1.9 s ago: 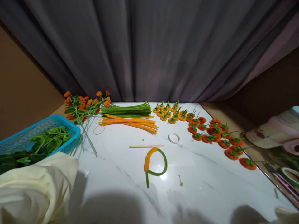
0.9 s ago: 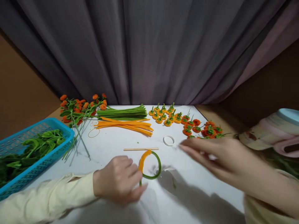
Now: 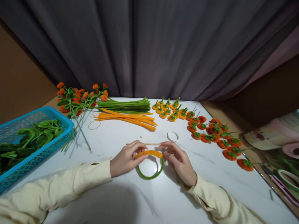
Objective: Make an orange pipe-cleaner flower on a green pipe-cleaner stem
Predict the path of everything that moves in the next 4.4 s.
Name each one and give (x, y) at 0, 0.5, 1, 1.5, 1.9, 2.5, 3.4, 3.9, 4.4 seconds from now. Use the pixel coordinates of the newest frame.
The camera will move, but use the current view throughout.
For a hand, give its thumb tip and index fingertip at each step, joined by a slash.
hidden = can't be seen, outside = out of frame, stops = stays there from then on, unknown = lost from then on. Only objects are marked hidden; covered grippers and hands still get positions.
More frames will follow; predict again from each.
green pipe-cleaner loop with orange petals: (149, 163) (149, 162) (150, 163) (153, 156) (152, 153) (151, 156) (149, 159) (149, 159) (143, 166)
left hand: (147, 155)/(147, 152) (147, 154)/(151, 149) (149, 155)/(153, 153) (146, 148)/(151, 145) (146, 146)/(152, 147) (147, 145)/(145, 155) (151, 147)/(151, 158) (150, 146)/(150, 158) (149, 146)/(146, 159)
right hand: (165, 152)/(161, 146) (161, 156)/(155, 152) (157, 153)/(153, 154) (163, 145)/(156, 144) (161, 150)/(155, 150) (162, 146)/(155, 146) (158, 153)/(155, 154) (156, 155)/(155, 156) (155, 157)/(157, 160)

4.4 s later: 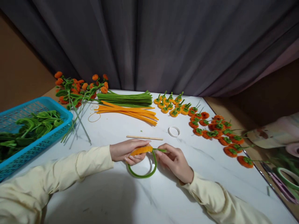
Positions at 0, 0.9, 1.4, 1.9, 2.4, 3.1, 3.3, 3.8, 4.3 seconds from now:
green pipe-cleaner loop with orange petals: (143, 159) (146, 142) (150, 141) (147, 141) (146, 152) (144, 156) (147, 156) (145, 145) (146, 147)
left hand: (150, 140)/(147, 153) (140, 123)/(145, 134) (145, 134)/(149, 135) (143, 141)/(147, 142) (146, 144)/(147, 147) (148, 141)/(148, 146) (151, 148)/(151, 150) (145, 134)/(148, 135) (146, 135)/(146, 137)
right hand: (156, 151)/(157, 154) (160, 161)/(150, 154) (166, 158)/(154, 148) (173, 148)/(168, 144) (162, 148)/(163, 148) (154, 154)/(156, 152) (156, 149)/(155, 147) (155, 147)/(152, 156) (156, 147)/(149, 153)

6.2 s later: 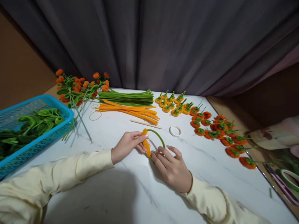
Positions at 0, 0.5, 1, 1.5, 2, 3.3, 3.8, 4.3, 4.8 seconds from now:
green pipe-cleaner loop with orange petals: (152, 143) (153, 142) (153, 139) (152, 139) (152, 139) (153, 136) (154, 138) stops
right hand: (157, 159)/(151, 155) (158, 157)/(152, 153) (162, 149)/(156, 148) (159, 151)/(154, 149) (159, 150)/(154, 149) (160, 152)/(154, 151) (161, 153)/(153, 150) (161, 157)/(154, 156) (162, 156)/(155, 157)

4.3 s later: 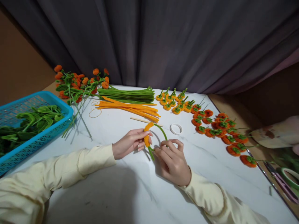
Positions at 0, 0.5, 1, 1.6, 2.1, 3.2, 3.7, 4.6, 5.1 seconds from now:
right hand: (162, 154)/(154, 154) (162, 154)/(155, 155) (163, 155)/(156, 156) (163, 152)/(156, 154) (166, 148)/(158, 149) (161, 153)/(155, 151) (160, 151)/(155, 149) (158, 148)/(154, 146) (159, 149)/(154, 146)

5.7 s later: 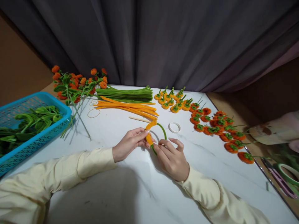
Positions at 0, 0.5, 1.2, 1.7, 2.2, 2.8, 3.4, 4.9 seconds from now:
left hand: (151, 131)/(150, 138) (152, 134)/(153, 138) (153, 135)/(153, 140) (154, 137)/(156, 139) (152, 132)/(154, 138) (148, 130)/(153, 133) (151, 132)/(150, 133) (146, 131)/(155, 135)

